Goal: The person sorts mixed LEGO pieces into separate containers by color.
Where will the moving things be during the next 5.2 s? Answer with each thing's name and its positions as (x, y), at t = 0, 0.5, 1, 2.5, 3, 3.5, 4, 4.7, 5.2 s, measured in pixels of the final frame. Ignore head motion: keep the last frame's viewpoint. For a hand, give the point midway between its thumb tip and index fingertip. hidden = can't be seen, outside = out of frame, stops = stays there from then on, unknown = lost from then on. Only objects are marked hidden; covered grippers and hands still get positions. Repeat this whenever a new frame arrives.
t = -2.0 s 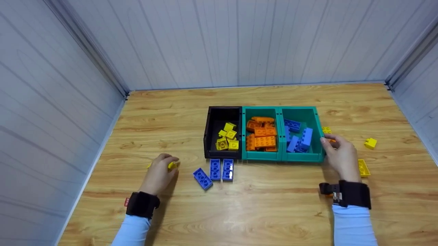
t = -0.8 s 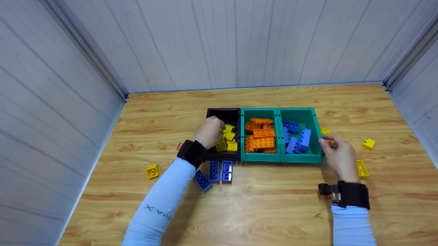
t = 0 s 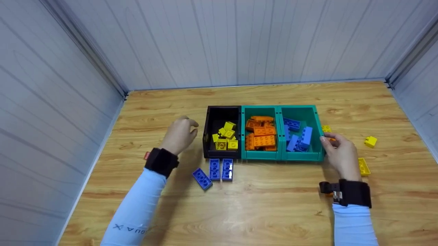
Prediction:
square yellow brick: (152, 169) (152, 169) (159, 159) (220, 133) stops
long yellow brick: (364, 166) (364, 166) (364, 166) (364, 166) (364, 166) (357, 164) (337, 135) (224, 122) (214, 119)
left hand: (195, 128) (161, 152) (163, 158) (200, 126) (203, 131) (204, 132) stops
right hand: (321, 132) (322, 132) (322, 132) (321, 133) (351, 137) (355, 160) (331, 132) (222, 122) (215, 112)

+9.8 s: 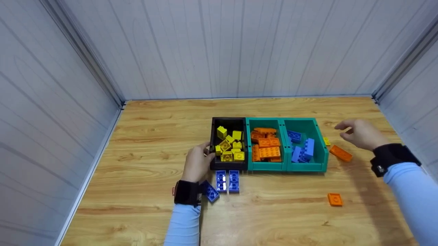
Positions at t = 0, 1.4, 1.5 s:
small yellow brick: (326, 141) (310, 113) (293, 115)
right hand: (335, 131) (300, 115) (289, 116)

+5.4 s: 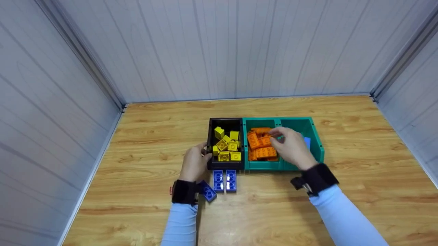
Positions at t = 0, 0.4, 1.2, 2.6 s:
square orange brick: (331, 198) (331, 198) (330, 192) (264, 133)
right hand: (268, 135) (317, 158) (320, 191) (262, 125)

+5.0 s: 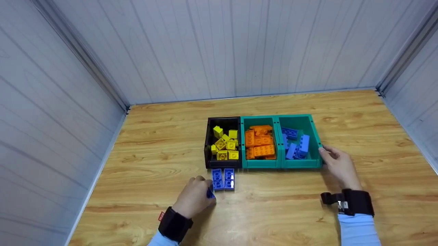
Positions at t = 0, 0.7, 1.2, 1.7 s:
long blue brick: (210, 193) (280, 153) (288, 143) (295, 133)
left hand: (211, 192) (281, 155) (298, 135) (279, 136)

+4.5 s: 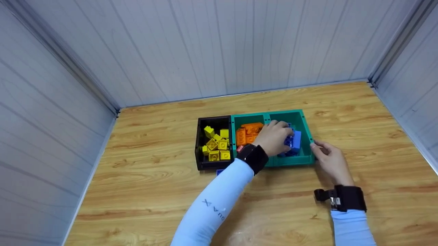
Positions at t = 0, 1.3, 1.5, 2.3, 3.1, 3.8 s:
long blue brick: (220, 173) (222, 181) (222, 181) (223, 186) (243, 183) (282, 119)
left hand: (290, 140) (226, 178) (226, 181) (227, 189) (242, 185) (280, 124)

